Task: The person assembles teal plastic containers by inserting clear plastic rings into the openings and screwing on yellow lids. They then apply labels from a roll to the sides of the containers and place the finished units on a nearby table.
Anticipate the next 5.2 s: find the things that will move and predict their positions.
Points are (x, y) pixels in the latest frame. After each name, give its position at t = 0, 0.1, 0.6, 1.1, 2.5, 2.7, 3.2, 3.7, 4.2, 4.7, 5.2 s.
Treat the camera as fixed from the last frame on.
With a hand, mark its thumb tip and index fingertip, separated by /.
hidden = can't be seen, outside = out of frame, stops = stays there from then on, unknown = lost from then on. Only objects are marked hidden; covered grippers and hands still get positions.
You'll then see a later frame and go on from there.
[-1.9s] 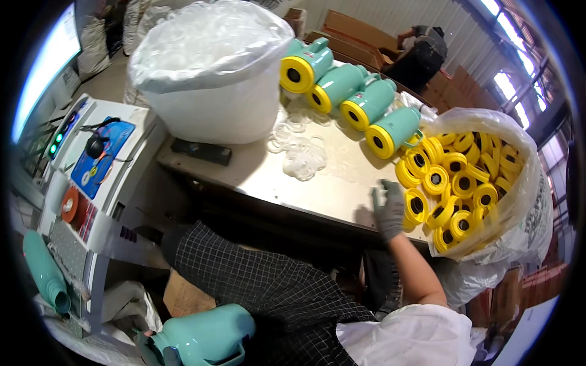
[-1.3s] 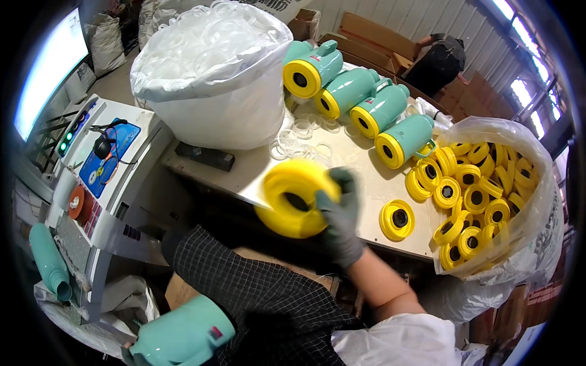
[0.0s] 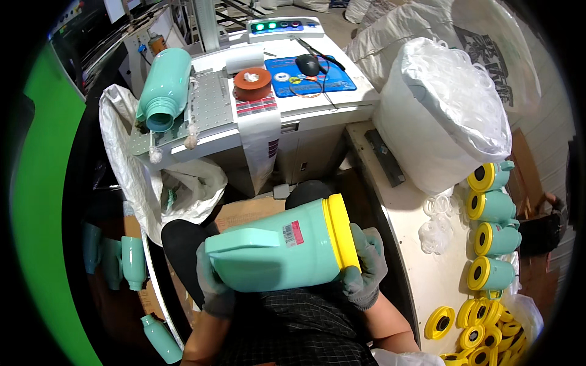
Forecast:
teal plastic container with handle: (273, 251) (283, 246) (377, 246) (470, 260) hidden hidden (522, 254) stops
teal plastic container with handle: hidden hidden hidden hidden (121, 238) (151, 213) (261, 274) (253, 280) (265, 283) (275, 267) (281, 267)
yellow screw lid: (342, 234) (354, 229) (406, 227) (468, 253) hidden hidden (512, 250) stops
left hand: (204, 251)/(216, 245) (195, 242)/(210, 241) (229, 224)/(237, 206) (382, 329)/(411, 285) (128, 263)/(126, 265) (181, 260)/(156, 247) (331, 278)/(339, 250) (299, 297)/(294, 256) (288, 307)/(288, 272) (278, 276)/(279, 233) (276, 271)/(287, 232)
right hand: (341, 266)/(350, 227) (355, 259)/(358, 222) (397, 238)/(379, 227) (456, 258)/(450, 241) (177, 293)/(164, 278) (243, 245)/(240, 228) (339, 292)/(331, 281) (380, 239)/(381, 232) (305, 234)/(303, 228) (440, 282)/(443, 279) (446, 240)/(448, 240)

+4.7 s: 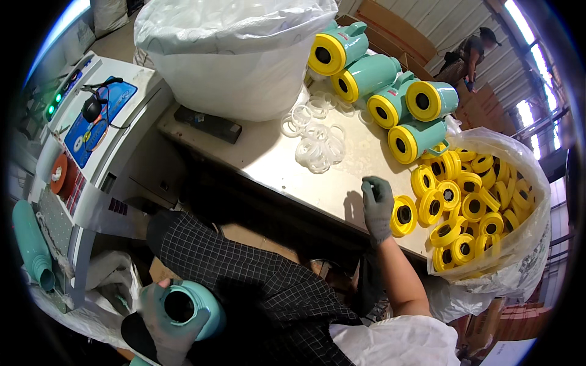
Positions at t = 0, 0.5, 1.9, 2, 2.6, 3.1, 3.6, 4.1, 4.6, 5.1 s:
teal plastic container with handle: (192, 311) (199, 304) (193, 327) (194, 328) (196, 319) (192, 309) (192, 309) (192, 309) (193, 311) (172, 322)
clear plastic ring: hidden (339, 134) (187, 304) (189, 305) (199, 297) hidden hidden hidden hidden hidden
red barcode label: hidden hidden hidden hidden hidden hidden (111, 208) (115, 226) (133, 284) (160, 332)
left hand: (203, 314)/(166, 283) (202, 308)/(171, 275) (177, 311)/(170, 300) (180, 312)/(174, 304) (188, 281)/(178, 271) (121, 233)/(120, 219) (111, 214)/(100, 210) (121, 233)/(114, 236) (260, 309)/(249, 303) (159, 337)/(160, 335)
right hand: (365, 185)/(366, 180) (340, 141)/(343, 139) (212, 326)/(202, 314) (213, 326)/(203, 315) (214, 316)/(205, 303) (153, 218)/(146, 193) (123, 213)/(116, 206) (132, 204)/(125, 202) (257, 279)/(245, 261) (240, 316)/(219, 266)

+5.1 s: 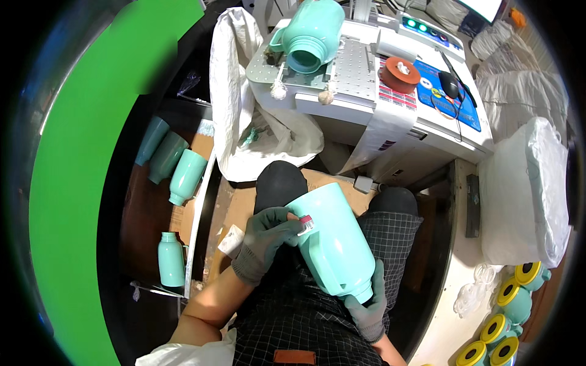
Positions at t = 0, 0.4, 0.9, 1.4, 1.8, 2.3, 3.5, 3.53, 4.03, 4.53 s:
teal plastic container with handle: (313, 34) (313, 34) (314, 34) (316, 258) (317, 262) (296, 243) (331, 236) (331, 237) (363, 241) (515, 301)
teal plastic container with handle: (333, 242) (337, 241) (453, 140) (301, 20) (312, 28) (323, 32) stops
yellow screw lid: outside outside outside outside outside outside (424, 253) (425, 252) (439, 255) hidden
red barcode label: (305, 224) (323, 212) (450, 95) hidden hidden hidden hidden hidden hidden hidden
left hand: (299, 224)/(299, 223) (275, 206)/(254, 200) (309, 78)/(319, 42) (330, 253)/(328, 209) (309, 254)/(320, 212) (285, 208)/(293, 177) (291, 214)/(301, 208) (289, 213)/(300, 209) (290, 219)/(293, 202) (371, 270)/(389, 211)
right hand: (345, 298)/(377, 262) (364, 292)/(385, 253) (464, 213)/(484, 184) (293, 68)/(299, 30) (290, 80)/(299, 51) (427, 355)/(443, 356) (403, 276)/(427, 248) (404, 280)/(427, 249) (430, 275)/(433, 247) (481, 291)/(490, 286)

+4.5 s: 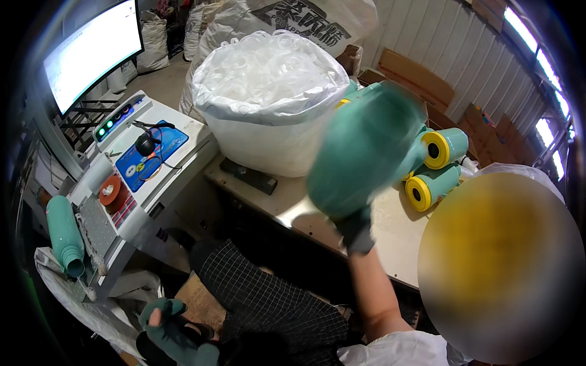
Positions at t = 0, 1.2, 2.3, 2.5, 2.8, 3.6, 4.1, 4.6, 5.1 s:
teal plastic container with handle: (366, 149) hidden hidden hidden hidden hidden (401, 126) stops
teal plastic container with handle: hidden outside (183, 345) (206, 321) (214, 321) (216, 358) (213, 332) (224, 327) (220, 333)
clear plastic ring: hidden hidden hidden hidden hidden hidden hidden (369, 191) (199, 301)
teal cross-shaped plastic scrap: hidden hidden hidden (210, 313) (229, 315) (174, 297) hidden hidden hidden
left hand: (200, 334)/(154, 306) outside (220, 363)/(198, 346) (224, 328)/(188, 308) (249, 322)/(212, 297) outside/(236, 337) (225, 342)/(202, 313) (232, 334)/(212, 300) (229, 332)/(208, 317)
right hand: (327, 198)/(332, 181) (248, 194)/(246, 185) (194, 316)/(177, 296) (254, 331)/(242, 310) (253, 309)/(240, 307) (183, 310)/(165, 273) (291, 253)/(289, 251) (365, 198)/(366, 196) (212, 324)/(208, 312)

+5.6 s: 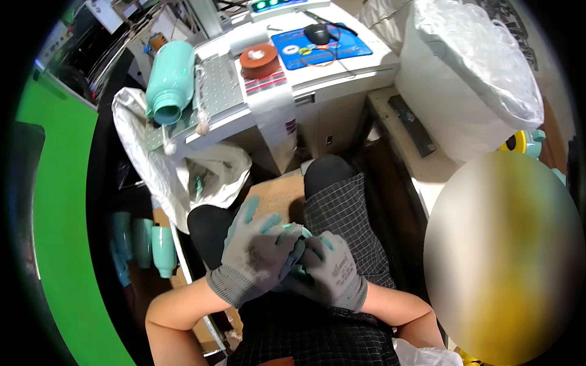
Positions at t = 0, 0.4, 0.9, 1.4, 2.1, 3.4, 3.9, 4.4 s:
teal plastic container with handle: (170, 81) (170, 81) (170, 81) (170, 81) (170, 81) (170, 81) (168, 84) (258, 269)
teal plastic container with handle: (291, 249) (286, 267) (307, 249) (307, 249) (307, 249) (277, 249) (315, 91) (164, 79)
clear plastic ring: (303, 240) (303, 258) hidden hidden hidden hidden hidden hidden
red barcode label: hidden hidden hidden (307, 141) (292, 197) (262, 229) (297, 46) hidden
left hand: (290, 249)/(291, 233) (293, 252)/(296, 241) (306, 167)/(290, 150) (276, 164)/(276, 153) (293, 210)/(286, 201) (231, 249)/(219, 257) (183, 120)/(182, 89) (269, 257)/(246, 225)
right hand: (287, 276)/(297, 257) (296, 278)/(312, 269) (349, 258)/(352, 237) (310, 144)/(303, 132) (363, 167)/(349, 165) (329, 288)/(343, 232) (370, 148)/(396, 97) (172, 121)/(158, 90)

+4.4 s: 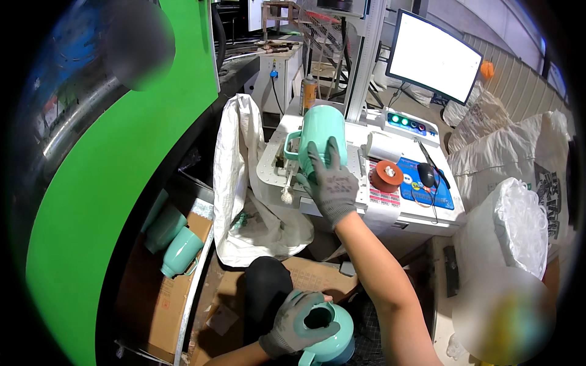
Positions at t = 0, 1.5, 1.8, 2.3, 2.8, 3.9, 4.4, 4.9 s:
teal plastic container with handle: (326, 334) hidden hidden (393, 275) (345, 313) (382, 341) outside hidden
yellow screw lid: hidden outside (409, 334) (408, 327) (418, 309) (423, 359) outside hidden
red barcode label: hidden hidden hidden hidden (348, 303) outside hidden hidden
left hand: (335, 328)/(330, 298) (369, 306)/(374, 285) (391, 303)/(396, 283) (366, 264)/(367, 250) (301, 286)/(314, 285) (332, 291)/(334, 287) (415, 354)/(430, 334) (396, 327)/(403, 306)
right hand: (302, 176)/(311, 143) outside (413, 334)/(420, 328) (387, 322)/(401, 317) (399, 332)/(425, 305) (470, 315)/(474, 289) outside unknown

